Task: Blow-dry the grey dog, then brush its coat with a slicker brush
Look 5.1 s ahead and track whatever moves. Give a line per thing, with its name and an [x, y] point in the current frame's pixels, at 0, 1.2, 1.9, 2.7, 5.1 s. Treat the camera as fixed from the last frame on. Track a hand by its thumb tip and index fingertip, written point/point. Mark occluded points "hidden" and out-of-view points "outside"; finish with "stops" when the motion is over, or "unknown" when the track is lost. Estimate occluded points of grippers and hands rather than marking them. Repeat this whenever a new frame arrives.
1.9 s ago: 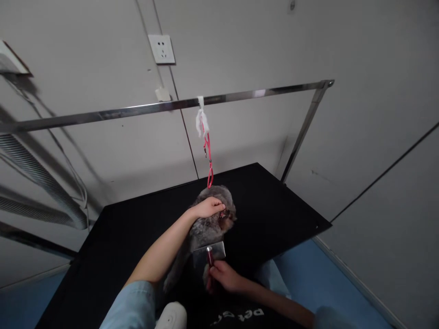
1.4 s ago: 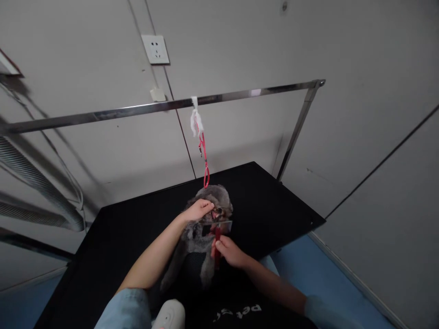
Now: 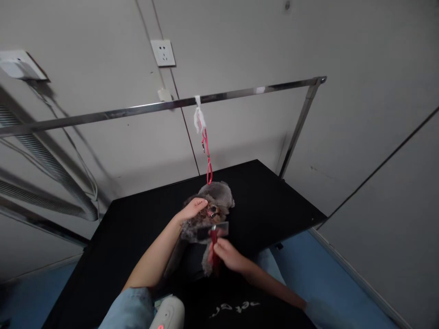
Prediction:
red-handled slicker brush: [214, 235] [206, 243] [201, 252] [197, 260] [229, 225]
left hand: [209, 202]/[210, 212] [207, 196]/[209, 205] [207, 186]/[209, 194] [213, 186]/[214, 195] unknown
right hand: [211, 250]/[210, 256] [207, 239]/[206, 249] [199, 244]/[200, 252] [197, 264]/[196, 258] [229, 231]/[228, 230]

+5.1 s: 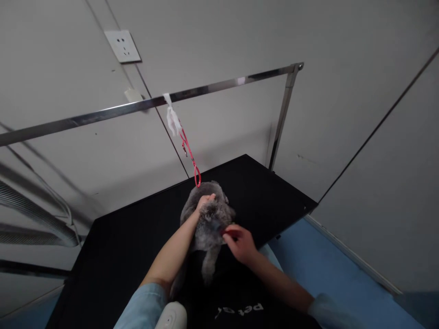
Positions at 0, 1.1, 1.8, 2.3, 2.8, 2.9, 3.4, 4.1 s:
red-handled slicker brush: [221, 231] [237, 238] [210, 233] [220, 231] [215, 219] [207, 232] [193, 217] [205, 248]
grey dog: hidden [203, 229] [206, 234] [210, 236] [212, 236] [213, 241] [214, 238] [208, 226]
right hand: [221, 238]/[220, 238] [241, 230]/[243, 231] [209, 227]/[209, 224] [214, 233]/[216, 229] [209, 219]/[211, 215] [203, 225]/[205, 220] [188, 230]/[192, 223] [190, 232]/[193, 225]

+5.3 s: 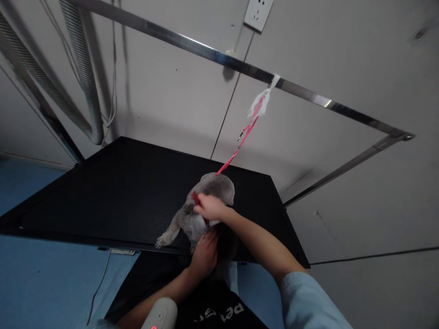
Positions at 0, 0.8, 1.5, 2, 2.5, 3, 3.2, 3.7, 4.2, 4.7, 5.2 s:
red-handled slicker brush: [203, 217] [203, 197] [203, 216] [211, 219] [219, 214] [226, 209] [230, 207] [225, 228] [226, 226] [259, 240] [219, 286]
grey dog: [209, 212] [207, 218] [209, 214] [208, 212] [209, 213] [210, 219] [210, 219] [210, 214] [208, 214] [207, 222] [207, 221]
left hand: [212, 248]/[219, 235] [210, 244]/[216, 232] [212, 244]/[216, 238] [206, 254]/[215, 242] [207, 255]/[215, 244] [206, 259]/[216, 247] [206, 260]/[217, 247] [207, 260]/[217, 249] [205, 261]/[216, 254] [201, 252]/[209, 243] [210, 269]/[210, 274]
right hand: [199, 201]/[202, 198] [200, 196]/[204, 192] [200, 197]/[204, 195] [208, 201]/[211, 197] unknown

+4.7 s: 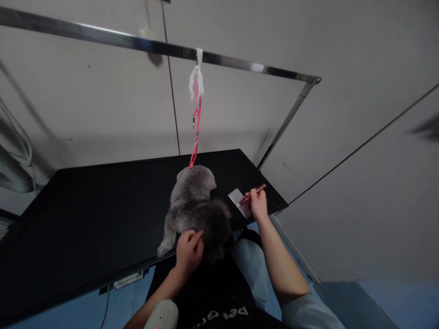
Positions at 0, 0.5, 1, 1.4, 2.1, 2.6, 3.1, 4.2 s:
red-handled slicker brush: [244, 201] [224, 250] [200, 207] [200, 210] [213, 211] [213, 225] [194, 218] [195, 219]
grey dog: [197, 209] [196, 209] [195, 207] [195, 207] [194, 208] [187, 217] stops
left hand: [201, 235]/[205, 225] [214, 243]/[216, 246] [221, 237]/[223, 240] [221, 237]/[223, 241] [205, 240]/[209, 239] [194, 242]/[196, 240] [201, 243]/[201, 248] [198, 247]/[199, 251]
right hand: [245, 190]/[246, 192] [219, 248]/[220, 242] [197, 204]/[197, 201] [197, 201]/[198, 199] [210, 204]/[212, 206] [207, 222]/[207, 221] [193, 207]/[194, 205] [198, 205]/[199, 201]

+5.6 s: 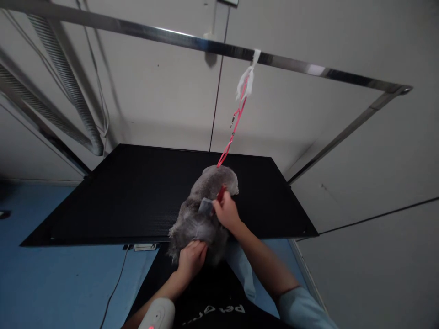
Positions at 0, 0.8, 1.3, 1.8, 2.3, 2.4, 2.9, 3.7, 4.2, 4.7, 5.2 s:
red-handled slicker brush: [212, 206] [222, 204] [224, 196] [211, 207] [209, 203] [208, 202] [208, 187] [221, 193] [216, 202] [212, 215] [219, 202]
left hand: [204, 246]/[204, 252] [200, 244]/[202, 244] [201, 233]/[206, 227] [201, 234]/[207, 229] [202, 226]/[207, 223] [203, 223]/[207, 218] [215, 229]/[218, 225] [201, 228]/[200, 230] [198, 225]/[197, 230] [202, 234]/[204, 233] [203, 237]/[205, 236]
right hand: [214, 202]/[216, 200] [220, 198]/[221, 199] [224, 192]/[225, 194] [213, 194]/[215, 192] unknown

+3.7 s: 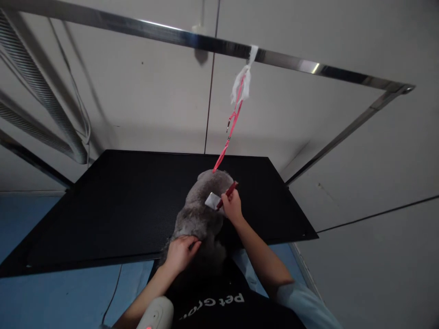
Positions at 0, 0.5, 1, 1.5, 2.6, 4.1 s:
red-handled slicker brush: [219, 202] [213, 212] [210, 227] [217, 212] [213, 197] [225, 207]
grey dog: [202, 219] [201, 218] [201, 218] [202, 220] [206, 218] [212, 217]
left hand: [199, 241]/[198, 243] [195, 240]/[195, 244] [200, 250]/[202, 248] [201, 253]/[204, 251] [209, 246]/[212, 239] [216, 260]/[223, 249]
right hand: [218, 200]/[220, 197] [217, 204]/[219, 201] [219, 205]/[220, 202] [218, 207]/[220, 202] [207, 194]/[210, 193] [222, 205]/[225, 202]

